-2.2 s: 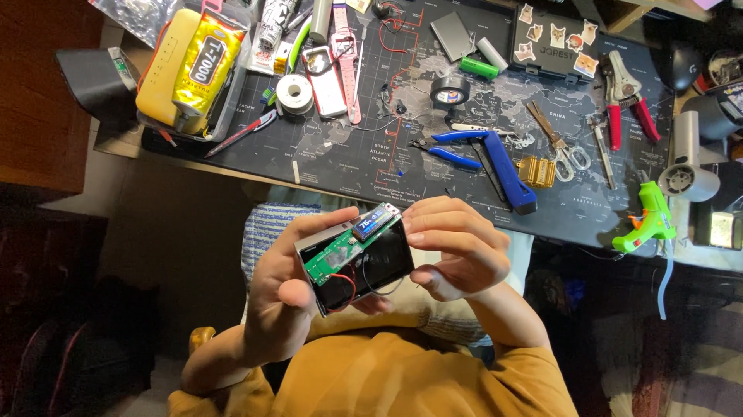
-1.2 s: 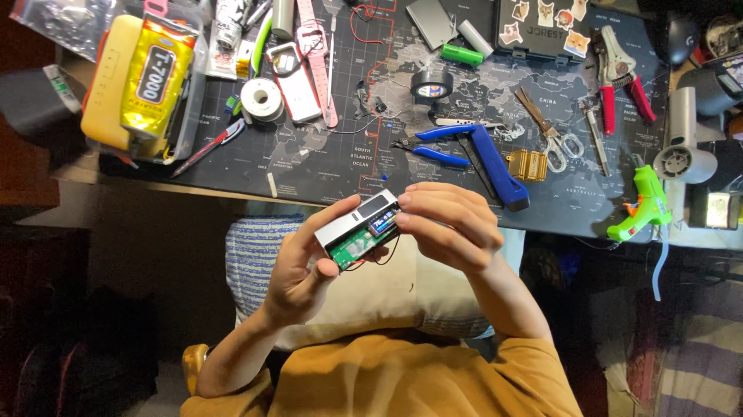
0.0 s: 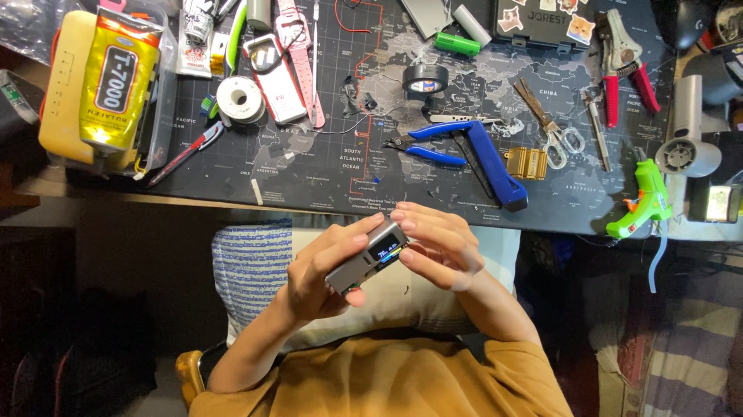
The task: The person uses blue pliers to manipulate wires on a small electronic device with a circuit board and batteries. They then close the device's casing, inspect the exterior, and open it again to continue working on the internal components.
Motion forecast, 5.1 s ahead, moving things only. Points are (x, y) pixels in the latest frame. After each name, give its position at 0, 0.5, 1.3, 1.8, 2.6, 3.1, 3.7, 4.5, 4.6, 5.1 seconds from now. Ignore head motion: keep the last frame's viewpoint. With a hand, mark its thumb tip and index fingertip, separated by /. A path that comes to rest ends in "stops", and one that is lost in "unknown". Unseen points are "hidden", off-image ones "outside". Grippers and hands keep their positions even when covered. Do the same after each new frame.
silver power bank with green circuit board and display: (367, 257) (365, 258) (367, 222) (368, 227) (370, 241) (364, 248) stops
left hand: (363, 307)/(368, 235) (355, 308)/(367, 244) (370, 266)/(361, 210) (365, 268)/(365, 218) (365, 278)/(373, 229) (346, 277)/(367, 230) (366, 261)/(362, 226) (367, 262)/(362, 233) (367, 262)/(361, 234) (366, 265)/(359, 238)
right hand: (401, 242)/(400, 248) (401, 263)/(402, 235) (393, 212)/(394, 217) (390, 226)/(396, 194) (400, 244)/(390, 219) (396, 258)/(392, 232) (389, 254)/(390, 234) (383, 245)/(385, 229) stops

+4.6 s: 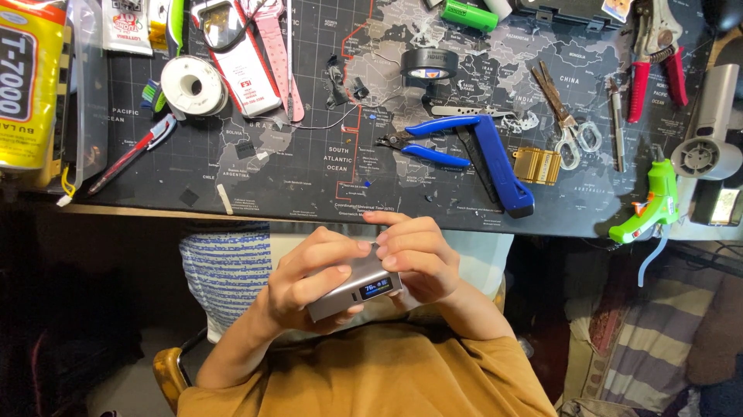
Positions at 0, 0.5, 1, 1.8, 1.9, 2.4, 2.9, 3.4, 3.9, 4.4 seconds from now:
silver power bank with green circuit board and display: (353, 286) (354, 282) (353, 280) outside outside outside (466, 302) (482, 257) (451, 197) (437, 207)
left hand: (361, 309)/(354, 277) (359, 304)/(351, 276) (360, 303)/(350, 273) outside/(462, 416) outside outside (459, 316)/(461, 270) (493, 266)/(488, 243) (455, 205)/(446, 186) (435, 217)/(430, 223)
right hand: (380, 285)/(381, 261) (382, 288)/(380, 260) (383, 284)/(378, 258) outside outside outside (458, 341)/(490, 299) (502, 275)/(506, 243) (473, 211)/(484, 183) (476, 232)/(526, 173)

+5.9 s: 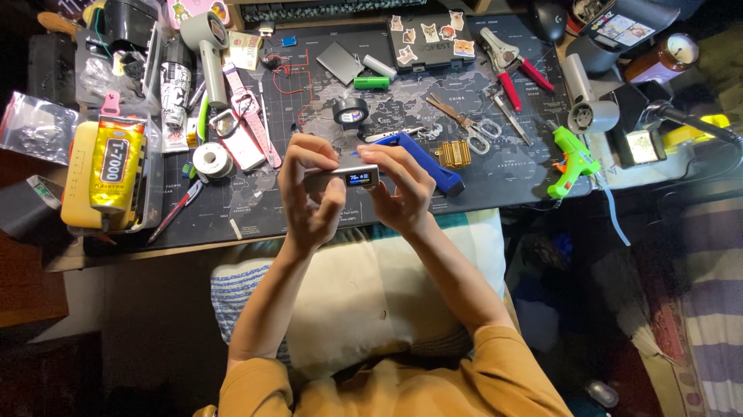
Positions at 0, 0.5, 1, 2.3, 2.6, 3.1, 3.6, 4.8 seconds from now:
silver power bank with green circuit board and display: (342, 177) (343, 175) (336, 170) (337, 167) (344, 146) (338, 161) (340, 164) (340, 175)
left hand: (340, 179)/(334, 171) (345, 182)/(333, 165) (338, 172)/(325, 166) (347, 176)/(320, 158) (338, 162)/(315, 151) (315, 153)/(331, 160) (325, 155)/(323, 159) (332, 193)/(340, 200)
right hand: (361, 182)/(362, 157) (363, 178)/(362, 154) (354, 169)/(352, 151) (355, 174)/(355, 154) (358, 171)/(369, 158) (360, 172)/(364, 159) (354, 171)/(359, 160) (370, 162)/(360, 164)

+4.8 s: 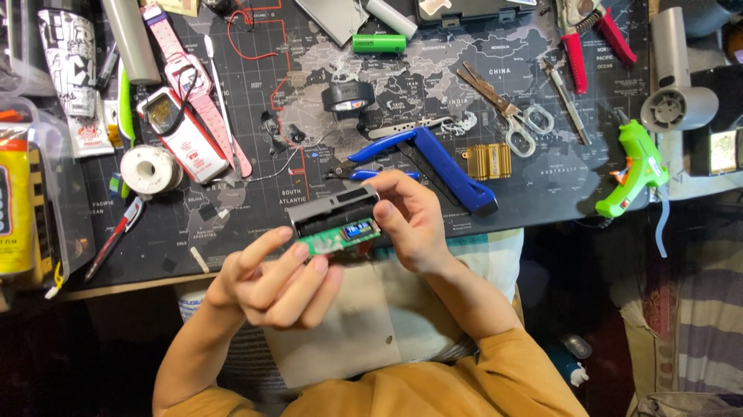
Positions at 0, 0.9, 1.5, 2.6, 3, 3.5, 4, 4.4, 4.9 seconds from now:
silver power bank with green circuit board and display: (336, 221) (358, 241) (360, 254) (349, 248) (349, 247) (342, 230) (342, 218) (345, 226) (347, 234)
left hand: (325, 254)/(336, 270) (321, 270)/(318, 284) (302, 301)/(316, 298) (346, 286)/(293, 255) (354, 291)/(291, 245) (309, 254)/(299, 246) (310, 250)/(300, 226) (317, 260)/(305, 242) (315, 269)/(315, 262)
right hand: (378, 201)/(362, 191) (395, 207)/(364, 209) (389, 212)/(354, 221) (401, 223)/(377, 218) (401, 223)/(381, 217) (391, 228)/(373, 203) (386, 203)/(367, 193) (386, 202)/(362, 200) (388, 210)/(361, 202)

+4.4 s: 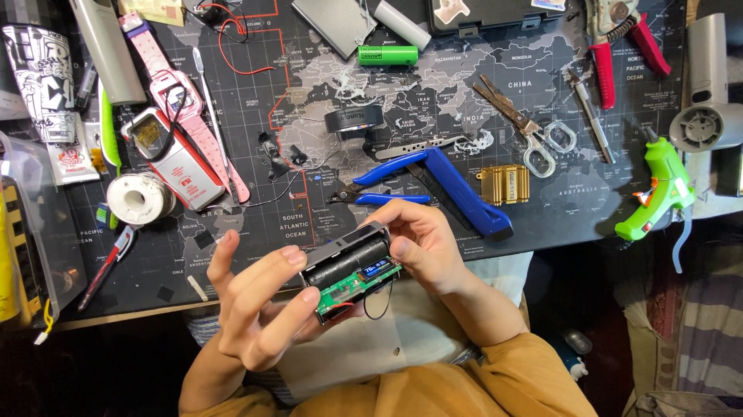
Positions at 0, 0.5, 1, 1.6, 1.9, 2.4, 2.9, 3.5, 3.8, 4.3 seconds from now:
silver power bank with green circuit board and display: (351, 271) (353, 279) (356, 290) (350, 280) (351, 282) (347, 273) (330, 252) (333, 249) (332, 242) (328, 238)
blue L-shaped mini hacksaw: (462, 190) (462, 190) (462, 190) (462, 190) (462, 190) (462, 190) (462, 190) (457, 173) (459, 166) (473, 154)
left hand: (321, 312)/(307, 296) (319, 323)/(319, 317) (315, 324)/(333, 337) (354, 324)/(307, 321) (336, 314)/(312, 323) (317, 305)/(315, 287) (331, 271)/(312, 237) (325, 260)/(321, 242) (318, 253)/(319, 237) (320, 253)/(315, 232)
right hand: (395, 246)/(368, 232) (397, 254)/(367, 235) (400, 258)/(362, 241) (394, 254)/(362, 234) (396, 259)/(362, 234) (396, 260)/(365, 227) (514, 172)/(508, 153) (432, 196)/(445, 176) (446, 181)/(454, 180) (464, 166)/(470, 173)

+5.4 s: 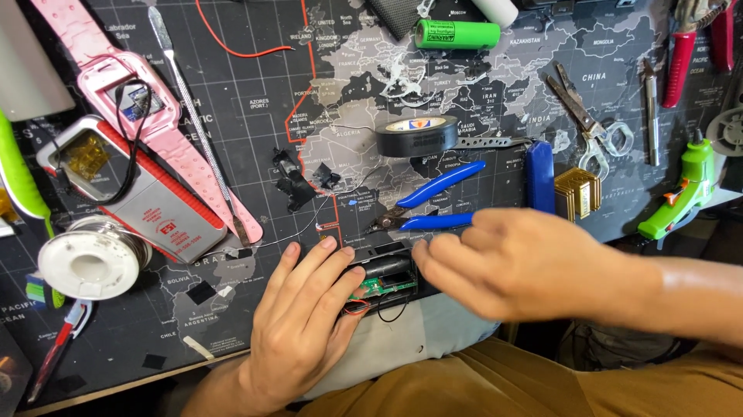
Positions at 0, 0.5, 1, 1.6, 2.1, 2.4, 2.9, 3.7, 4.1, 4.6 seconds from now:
right hand: (440, 262)/(425, 246) (460, 250)/(444, 253) (470, 272)/(427, 255) (457, 277)/(420, 252) (451, 271)/(417, 248) (425, 257)/(431, 254) (453, 267)/(428, 258) (449, 262)/(423, 254) (464, 257)/(427, 258) (463, 262)/(428, 257)

